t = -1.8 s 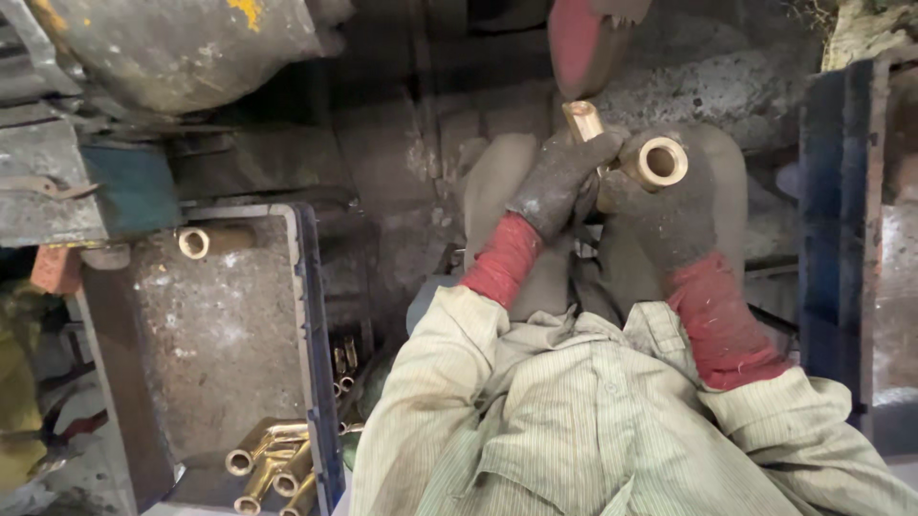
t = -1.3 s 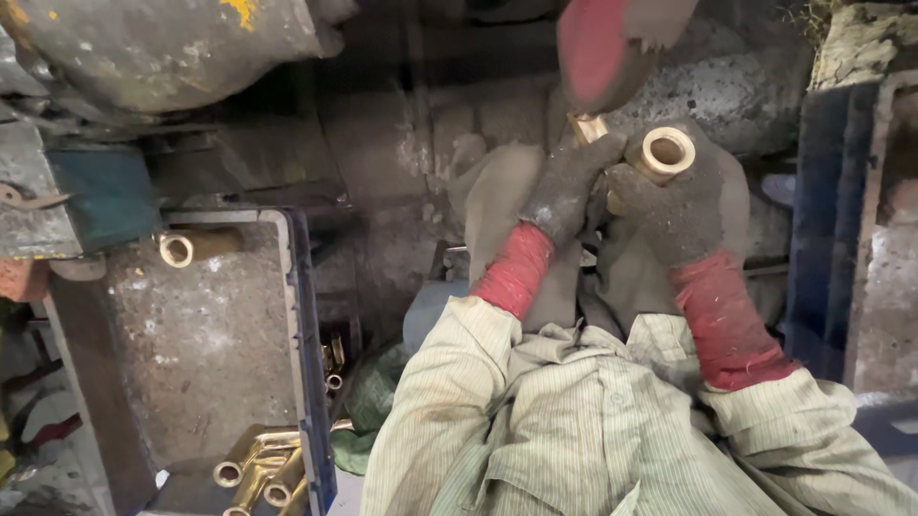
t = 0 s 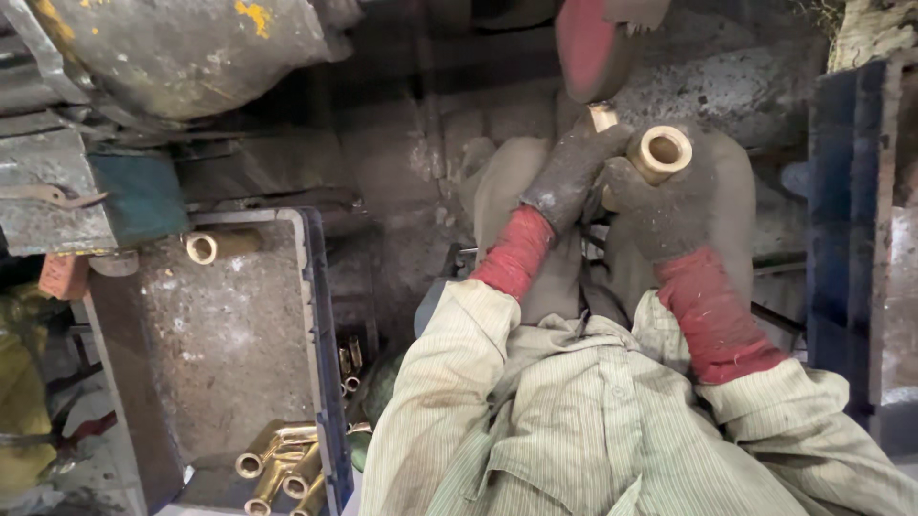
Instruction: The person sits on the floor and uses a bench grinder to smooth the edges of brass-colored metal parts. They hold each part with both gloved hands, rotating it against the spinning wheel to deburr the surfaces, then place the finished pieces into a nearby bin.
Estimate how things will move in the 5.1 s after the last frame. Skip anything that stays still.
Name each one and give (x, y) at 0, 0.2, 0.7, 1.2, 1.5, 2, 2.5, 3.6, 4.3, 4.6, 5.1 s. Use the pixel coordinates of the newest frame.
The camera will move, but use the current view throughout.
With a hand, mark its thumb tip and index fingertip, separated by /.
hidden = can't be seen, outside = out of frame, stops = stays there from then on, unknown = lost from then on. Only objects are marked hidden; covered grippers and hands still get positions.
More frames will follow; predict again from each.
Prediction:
brass faucet part with tube and flat spout: (634, 146) (635, 139) (625, 118) (636, 206) (639, 134) (637, 113) (637, 127) (606, 308) (542, 151) (515, 134) (513, 127)
dirty pink rag: hidden hidden hidden hidden hidden hidden hidden (685, 278) (606, 156) (575, 136) (573, 129)
left hand: (625, 134)/(634, 130) (627, 136)/(640, 128) (616, 113)/(629, 97) (621, 196)/(617, 174) (634, 122)/(625, 138) (626, 104)/(626, 119) (618, 109)/(625, 133) (600, 351)/(608, 276) (537, 155)/(521, 118) (512, 102)/(498, 85) (515, 90)/(500, 96)
right hand: (610, 169)/(636, 143) (609, 159)/(639, 133) (597, 132)/(622, 105) (661, 214)/(683, 179) (668, 90)/(661, 90) (651, 52)/(651, 54) (658, 78)/(651, 75) (695, 234)/(700, 191) (643, 79)/(652, 34) (611, 52)/(613, 22) (594, 50)/outside

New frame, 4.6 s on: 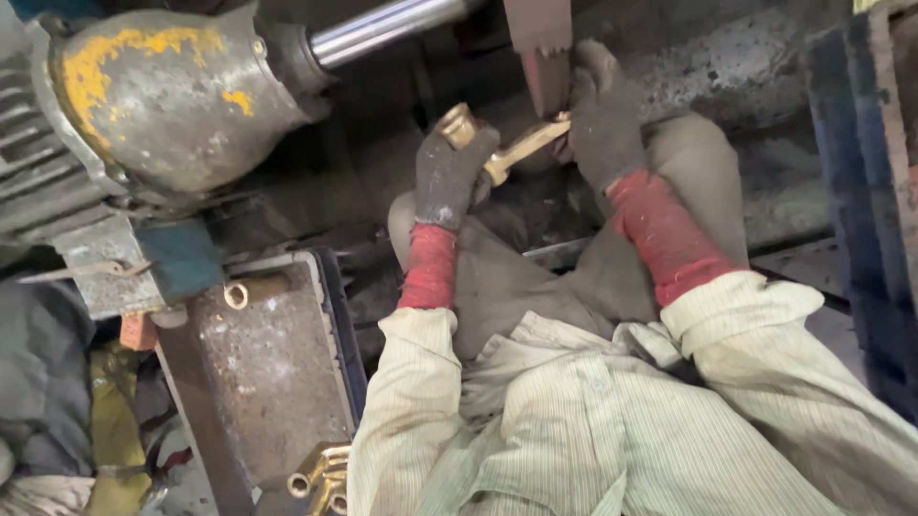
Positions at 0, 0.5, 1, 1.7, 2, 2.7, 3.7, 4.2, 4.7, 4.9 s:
brass faucet part with tube and flat spout: (505, 158) (501, 152) (508, 145) (567, 274) (564, 271) (545, 176) (523, 124) (568, 238) (624, 238) (646, 247)
reddish-brown polishing compound block: outside outside outside outside outside hidden (571, 117) outside outside outside
dirty pink rag: (565, 149) (558, 144) (561, 141) (674, 264) hidden hidden (573, 175) (728, 173) outside (761, 193)
left hand: (495, 130)/(482, 114) (496, 118)/(487, 124) (502, 111)/(494, 120) (581, 305)/(527, 252) (559, 291)/(514, 248) (535, 187)/(509, 147) (535, 126)/(512, 99) (564, 245)/(536, 212) (614, 265)/(594, 211) (639, 280)/(622, 216)
right hand: (583, 65)/(583, 35) (565, 67)/(569, 8) (582, 40)/(566, 28) (716, 181)/(678, 134) (703, 193)/(667, 144) (892, 60)/outside (572, 134)/(566, 120) (911, 81)/outside (910, 119)/outside (721, 207)/(771, 163)

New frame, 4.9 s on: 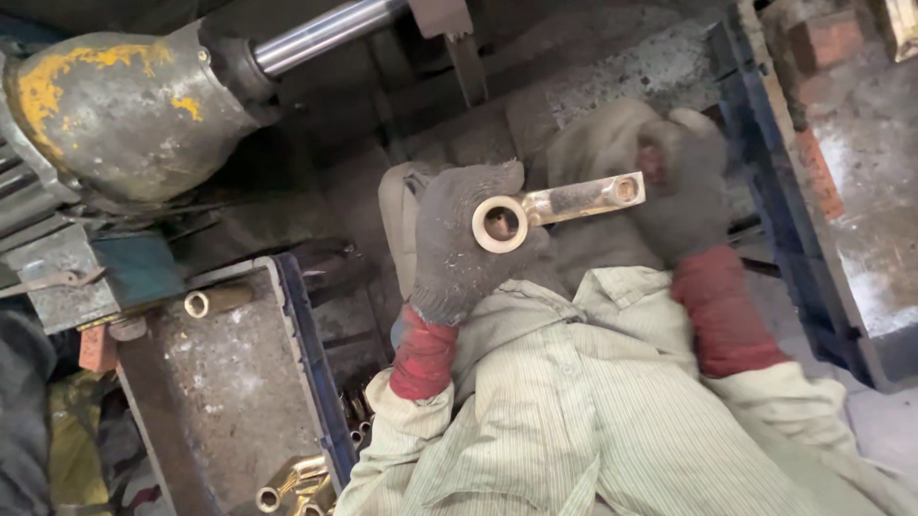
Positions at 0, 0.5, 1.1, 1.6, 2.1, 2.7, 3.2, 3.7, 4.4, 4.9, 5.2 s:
brass faucet part with tube and flat spout: (545, 208) (534, 223) (512, 222) (549, 231) (573, 248) (573, 250) (572, 225) (528, 110) (524, 106) (531, 109) (534, 105)
dirty pink rag: (653, 161) (617, 220) hidden hidden hidden (481, 229) (477, 219) (481, 146) (492, 141) (500, 146) (508, 139)
left hand: (546, 240)/(519, 180) (535, 254)/(502, 199) (503, 239)/(475, 194) (545, 237)/(543, 222) (411, 199)/(399, 190) (455, 181)/(480, 169) (453, 171)/(474, 164) (447, 94)/(473, 89) (456, 101)/(471, 94) (469, 98)/(468, 97) (476, 104)/(477, 90)
right hand: (623, 178)/(655, 133) (614, 176)/(610, 163) (577, 145)/(581, 125) (534, 278)/(538, 244) (592, 265)/(608, 204) (595, 266)/(621, 200) (588, 195)/(602, 162) (522, 33)/(522, 34) (516, 50)/(496, 13) (519, 46)/(517, 42) (521, 32)/(517, 23)

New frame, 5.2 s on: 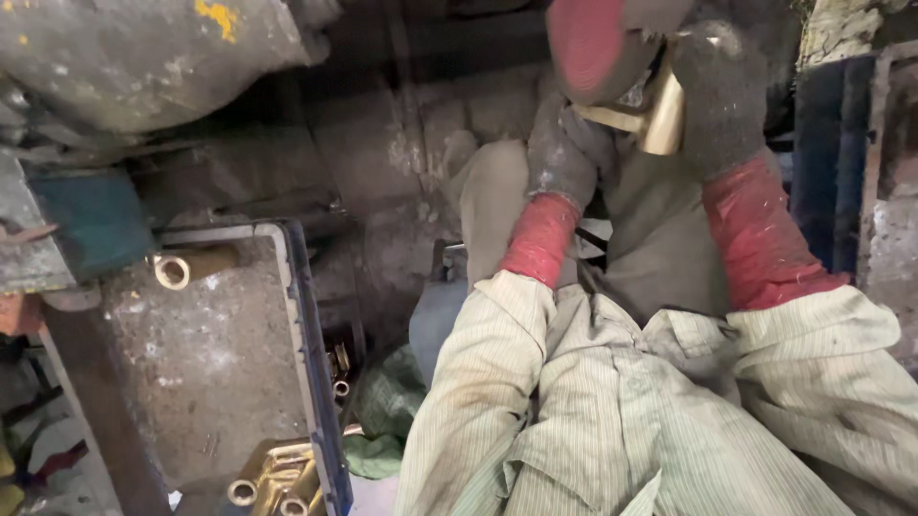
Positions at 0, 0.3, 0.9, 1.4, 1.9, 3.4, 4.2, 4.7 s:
brass faucet part with tube and flat spout: (648, 123) (642, 122) (606, 112) (695, 327) (746, 318) (659, 125) (626, 119) (611, 119)
dirty pink rag: (594, 146) (590, 146) (554, 135) (641, 237) (648, 267) (574, 158) (563, 149) (544, 145)
left hand: (572, 99)/(570, 78) (570, 95)/(560, 80) (531, 92)/(533, 90) (666, 162)/(678, 169) (665, 210)/(679, 178) (556, 96)/(577, 103) (534, 88)/(544, 86) (515, 99)/(524, 97)
right hand: (677, 39)/(674, 25) (661, 38)/(655, 21) (639, 38)/(619, 20) (674, 345)/(722, 295) (708, 372)/(732, 296) (695, 47)/(684, 44) (663, 20)/(644, 15) (638, 34)/(626, 21)

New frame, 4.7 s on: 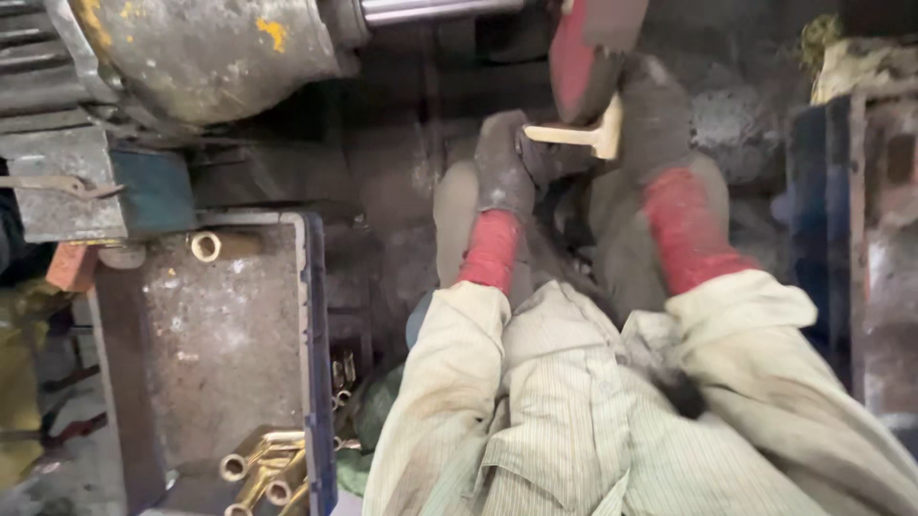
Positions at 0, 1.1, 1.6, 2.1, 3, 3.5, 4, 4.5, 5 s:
brass faucet part with tube and flat spout: (597, 138) (602, 317) (606, 328) (601, 296) (535, 136) (553, 134) (525, 141) (534, 136) (556, 130)
dirty pink rag: (539, 161) (680, 257) (678, 266) (674, 279) (576, 157) (594, 146) (576, 151) (584, 146) (602, 143)
left hand: (514, 118)/(524, 119) (593, 352)/(588, 276) (594, 372)/(603, 285) (593, 338)/(581, 262) (542, 95)/(524, 89) (553, 82)/(543, 82) (515, 95)/(505, 95) (530, 86)/(522, 92) (557, 73)/(550, 83)
right hand: (615, 64)/(607, 55) (701, 213)/(719, 198) (685, 236)/(700, 210) (665, 234)/(660, 217) (601, 73)/(589, 65) (619, 65)/(608, 62) (616, 54)/(594, 47) (610, 55)/(591, 49) (629, 67)/(619, 64)

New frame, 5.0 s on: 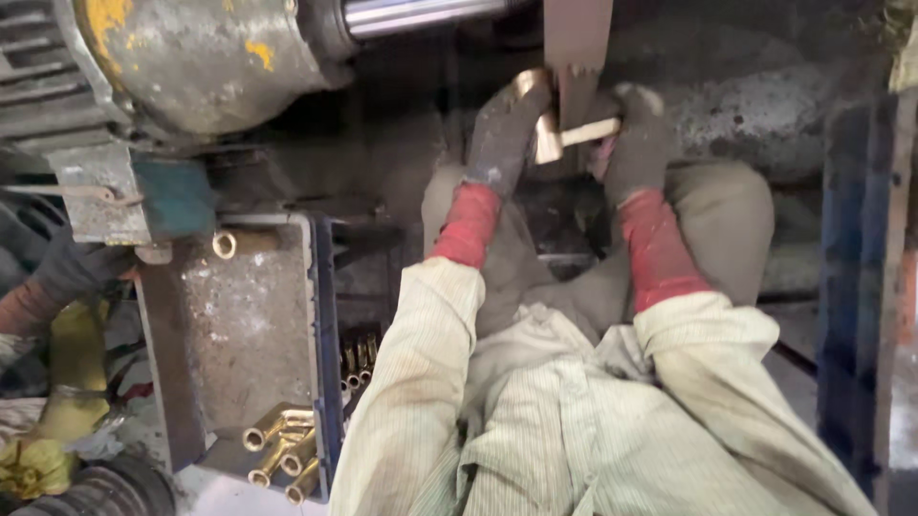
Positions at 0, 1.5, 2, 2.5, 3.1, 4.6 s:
brass faucet part with tube and flat spout: (554, 138) (562, 148) (523, 148) (554, 146) (528, 155) (607, 180)
dirty pink rag: (602, 152) (615, 188) (577, 178) (613, 179) (587, 177) hidden
left hand: (552, 79)/(550, 87) (560, 108)/(549, 92) (518, 111)/(509, 96) (550, 103)/(544, 87) (519, 113)/(512, 98) (524, 157)/(522, 152)
right hand: (632, 71)/(623, 66) (655, 129)/(649, 107) (592, 142)/(593, 125) (651, 120)/(649, 96) (593, 153)/(612, 94) (645, 124)/(632, 113)

